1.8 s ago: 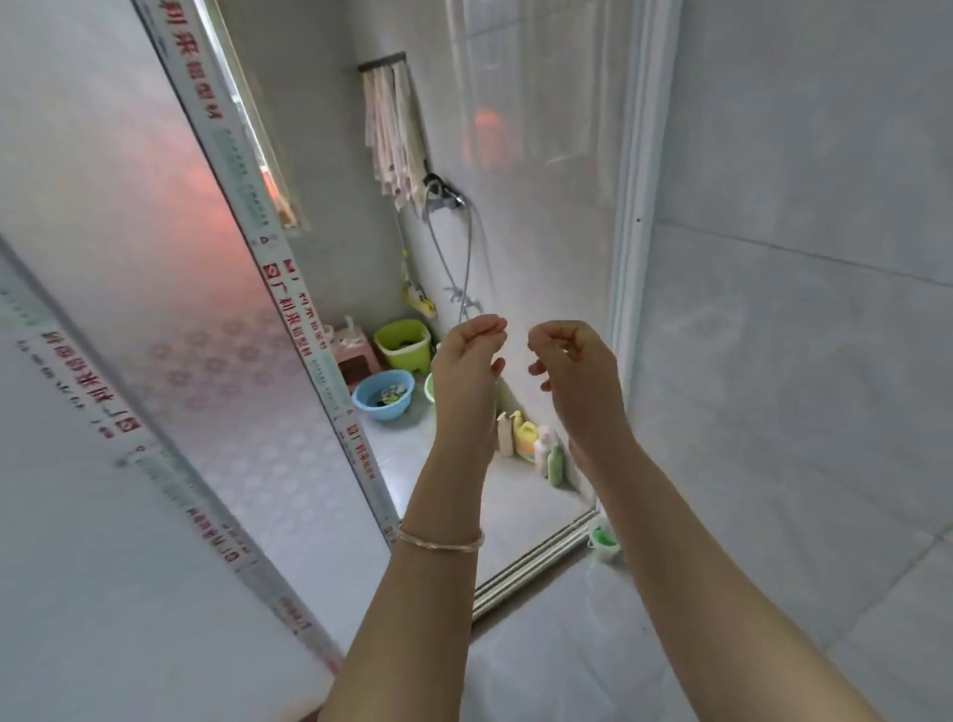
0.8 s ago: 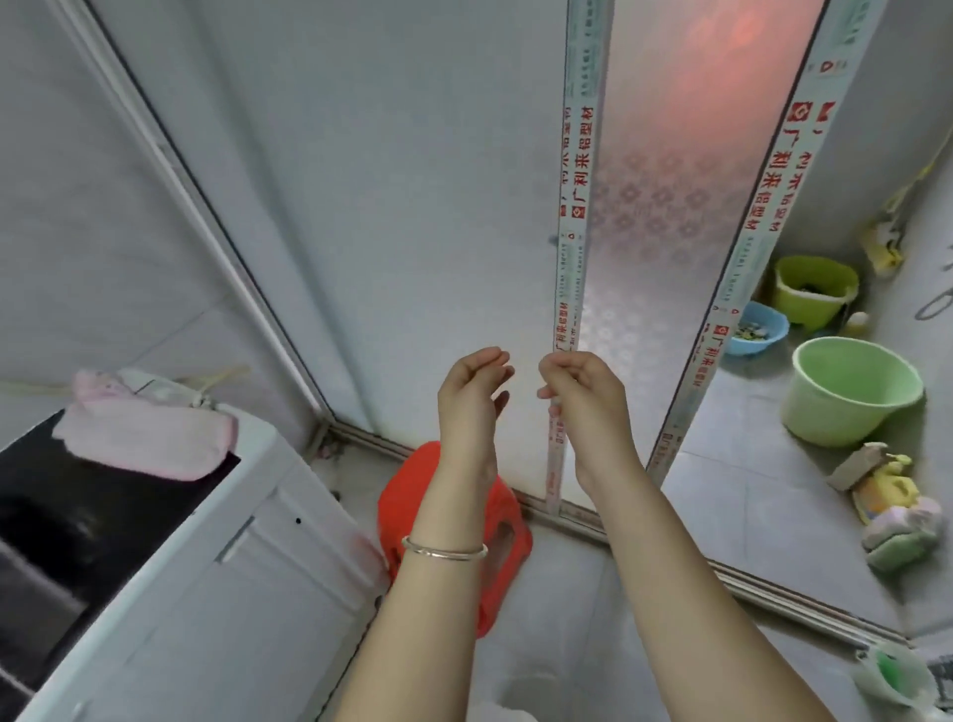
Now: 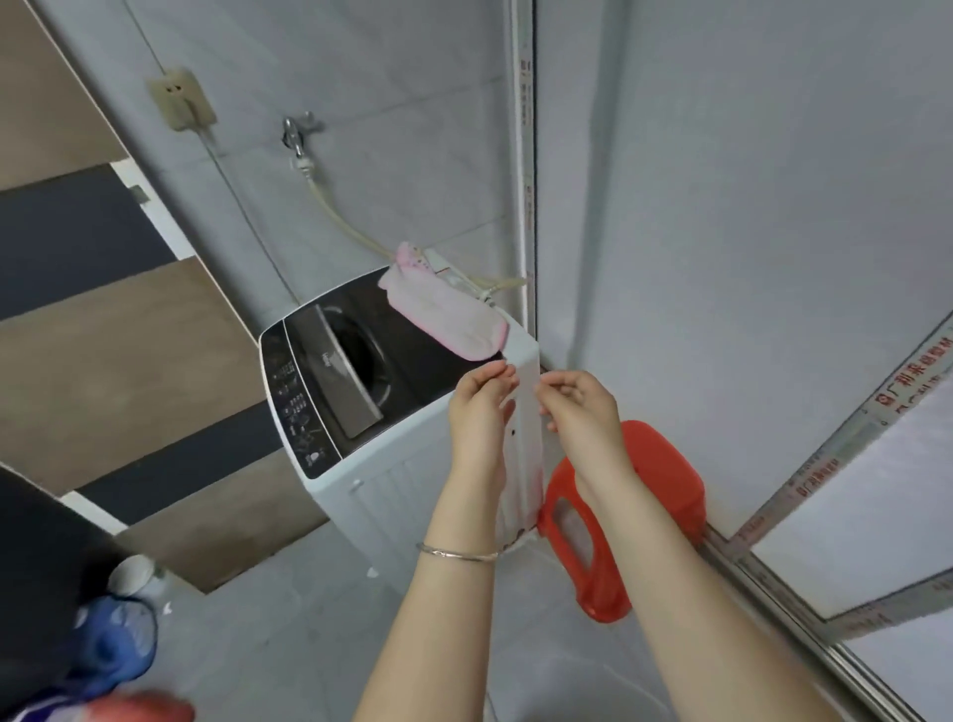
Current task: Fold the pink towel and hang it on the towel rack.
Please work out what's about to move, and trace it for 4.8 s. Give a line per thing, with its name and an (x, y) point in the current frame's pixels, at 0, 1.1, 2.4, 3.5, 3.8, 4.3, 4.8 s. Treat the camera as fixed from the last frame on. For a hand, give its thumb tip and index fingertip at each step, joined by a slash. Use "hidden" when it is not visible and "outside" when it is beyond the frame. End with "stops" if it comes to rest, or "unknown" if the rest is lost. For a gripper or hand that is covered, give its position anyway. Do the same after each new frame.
pink polka-dot towel: (444, 310) (444, 310) (405, 286) (386, 283) (354, 274) (351, 264) (382, 298)
left hand: (510, 380)/(511, 363) (409, 299)/(411, 293) (391, 287)/(392, 286) (352, 222)/(355, 202) (305, 203)/(311, 198) (282, 206)/(277, 213) (341, 233)/(350, 253)
right hand: (537, 385)/(539, 382) (445, 312)/(447, 304) (407, 273)/(405, 273) (358, 212)/(355, 200) (349, 273)/(358, 275) (393, 193)/(391, 198) (391, 255)/(377, 232)

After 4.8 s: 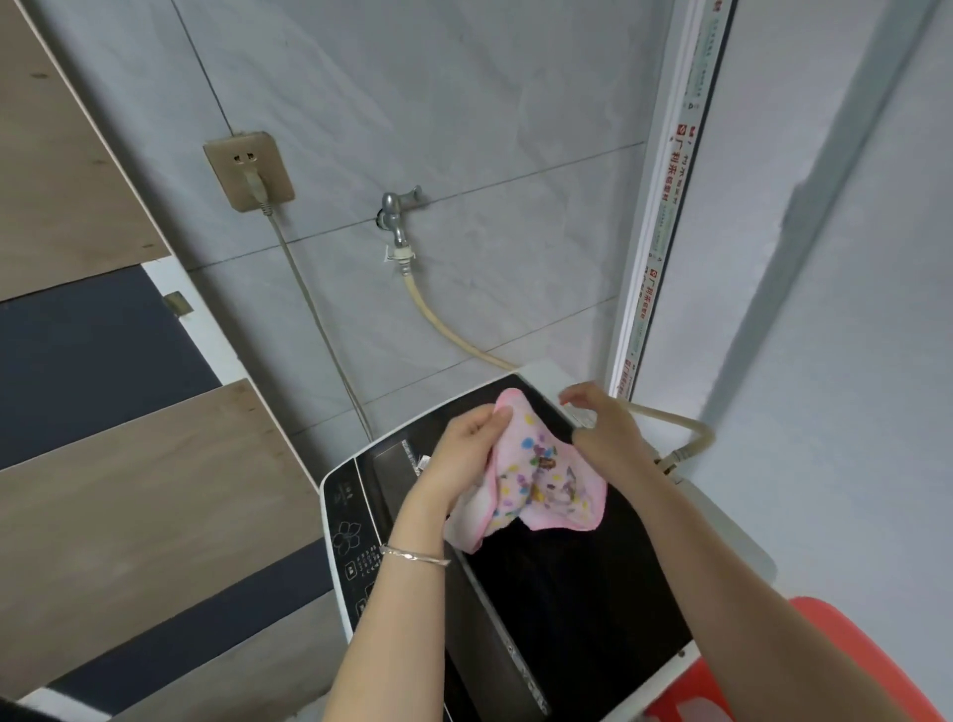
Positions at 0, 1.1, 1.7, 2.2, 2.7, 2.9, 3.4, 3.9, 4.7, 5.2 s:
pink polka-dot towel: (530, 473) (537, 469) (511, 426) (498, 432) (491, 488) (496, 510) (493, 518) (495, 518) (486, 507) (480, 511)
left hand: (510, 407)/(518, 436) (494, 507)/(513, 530) (351, 428)/(381, 421) (341, 428)/(357, 427) (343, 536)/(342, 539) (339, 568)/(335, 572) (331, 520)/(334, 515) (371, 535)/(348, 518) (350, 491)/(349, 494) (359, 498)/(361, 510)
right hand: (581, 439)/(556, 398) (596, 398)/(594, 407) (634, 369)/(626, 371) (641, 361)/(636, 359) (648, 446)/(646, 453) (648, 471)/(654, 485) (619, 443)/(619, 452) (617, 460)/(617, 462) (615, 455)/(616, 469) (593, 478)/(598, 476)

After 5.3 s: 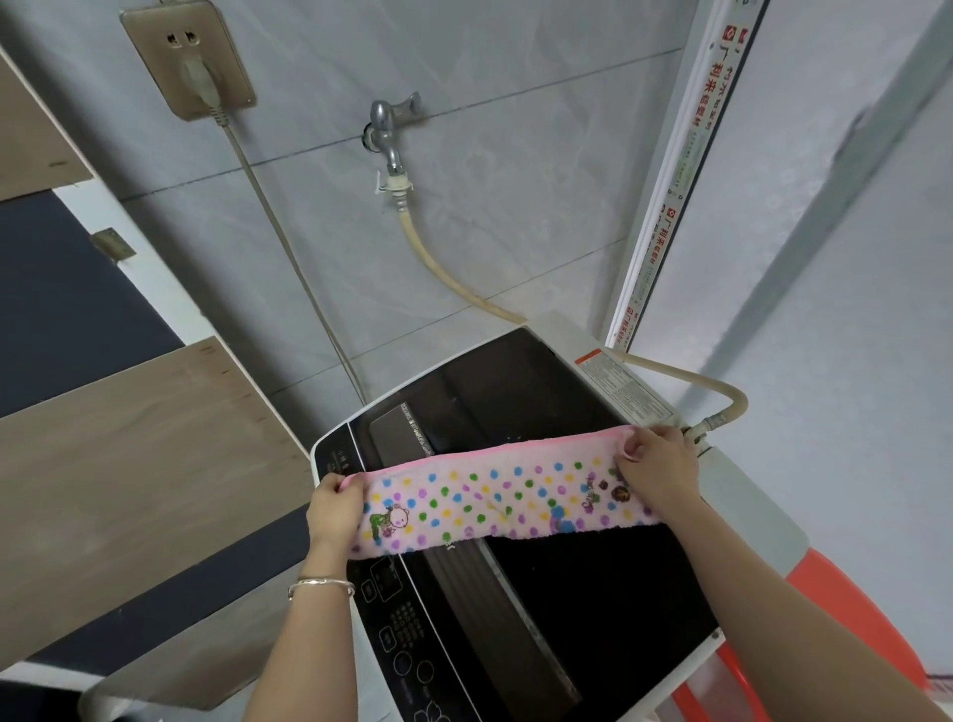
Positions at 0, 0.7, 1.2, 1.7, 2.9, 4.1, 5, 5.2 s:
pink polka-dot towel: (499, 490) (490, 491) (482, 487) (482, 482) (487, 493) (494, 484) (485, 475) (482, 472)
left hand: (360, 477)/(360, 493) (334, 485)/(332, 505) (312, 501)/(314, 506) (316, 497)/(323, 508) (355, 532)/(352, 512) (370, 489)/(367, 469) (358, 463)/(351, 482) (354, 461)/(348, 480)
right hand: (621, 450)/(625, 450) (623, 434)/(616, 432) (629, 405)/(624, 406) (621, 395)/(617, 403) (623, 431)/(606, 408) (623, 404)/(623, 383) (598, 433)/(577, 391) (596, 418)/(589, 396)

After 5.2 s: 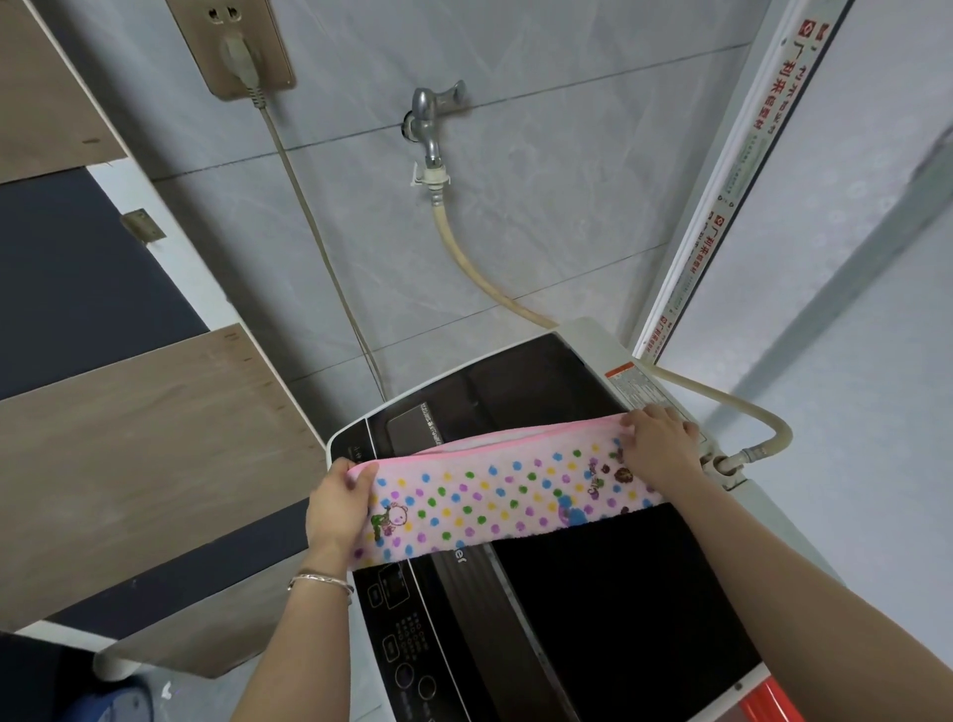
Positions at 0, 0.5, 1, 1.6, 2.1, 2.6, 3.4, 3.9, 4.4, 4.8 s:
left hand: (369, 463)/(363, 481) (355, 459)/(353, 480) (363, 466)/(337, 473) (448, 553)/(429, 488) (382, 513)/(388, 502) (373, 494)/(370, 519) (375, 483)/(356, 513) (345, 485)/(336, 513) (425, 469)/(420, 471) (524, 504)/(486, 457)
right hand: (625, 440)/(620, 415) (621, 395)/(626, 408) (626, 419)/(633, 395) (608, 525)/(592, 470) (649, 460)/(647, 467) (612, 519)/(623, 484) (624, 433)/(639, 442) (634, 430)/(673, 445) (634, 438)/(656, 461) (626, 422)/(640, 417)

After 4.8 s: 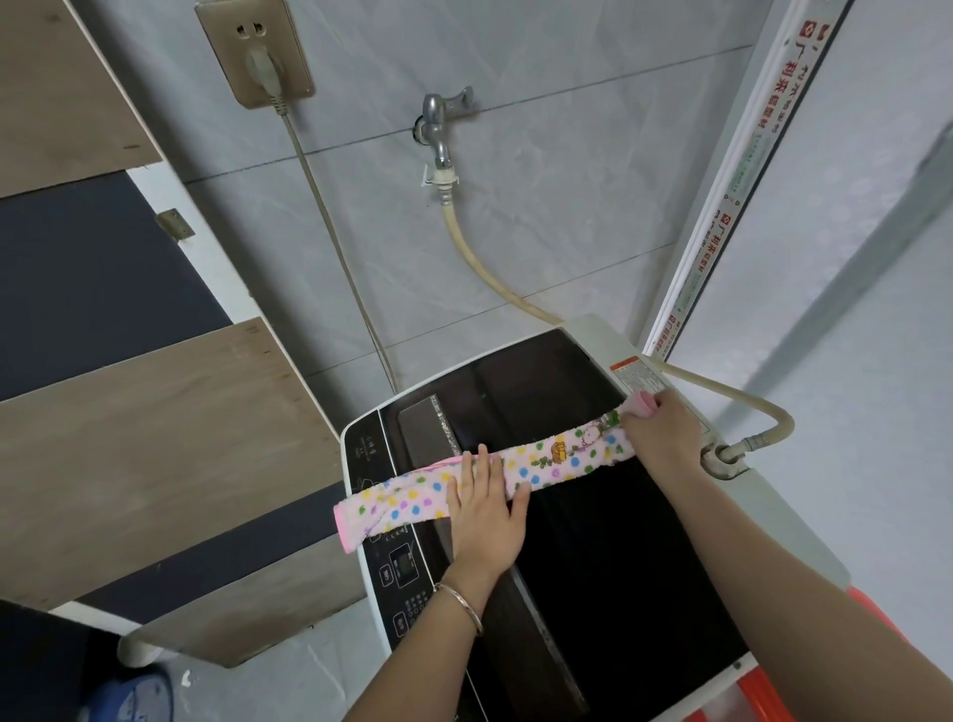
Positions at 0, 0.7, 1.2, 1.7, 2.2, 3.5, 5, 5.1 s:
pink polka-dot towel: (499, 472) (506, 470) (516, 480) (499, 495) (503, 488) (475, 498) (678, 527) (710, 526)
left hand: (527, 484)/(492, 444) (573, 498)/(577, 487) (424, 490)/(426, 512) (408, 501)/(405, 512) (402, 465)/(439, 468) (413, 481)/(422, 500) (704, 482)/(705, 466) (733, 478)/(731, 461)
right hand: (627, 410)/(641, 405) (515, 404)/(529, 392) (516, 429)/(533, 395) (538, 465)/(551, 429) (404, 501)/(438, 442) (525, 497)/(524, 470) (718, 459)/(732, 438) (737, 488)/(738, 469)

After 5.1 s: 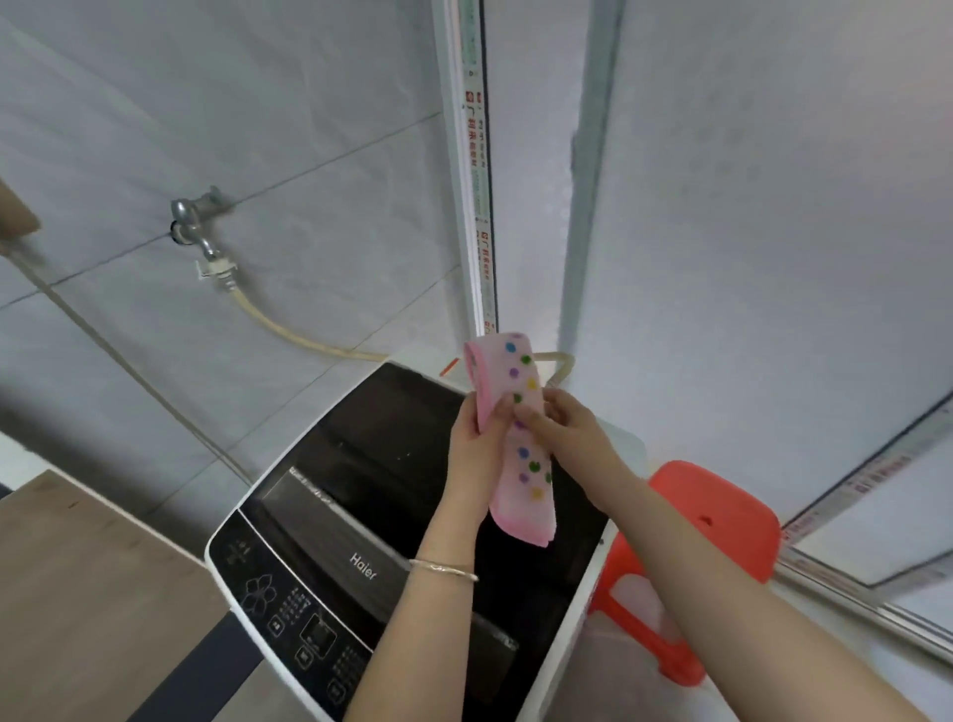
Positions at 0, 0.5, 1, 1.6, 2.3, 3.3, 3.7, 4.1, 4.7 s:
pink polka-dot towel: (515, 438) (729, 446) outside outside hidden hidden hidden hidden hidden
left hand: (512, 397)/(512, 388) (717, 427)/(700, 381) outside outside unknown
right hand: (515, 402)/(516, 391) (750, 417)/(740, 402) outside outside unknown

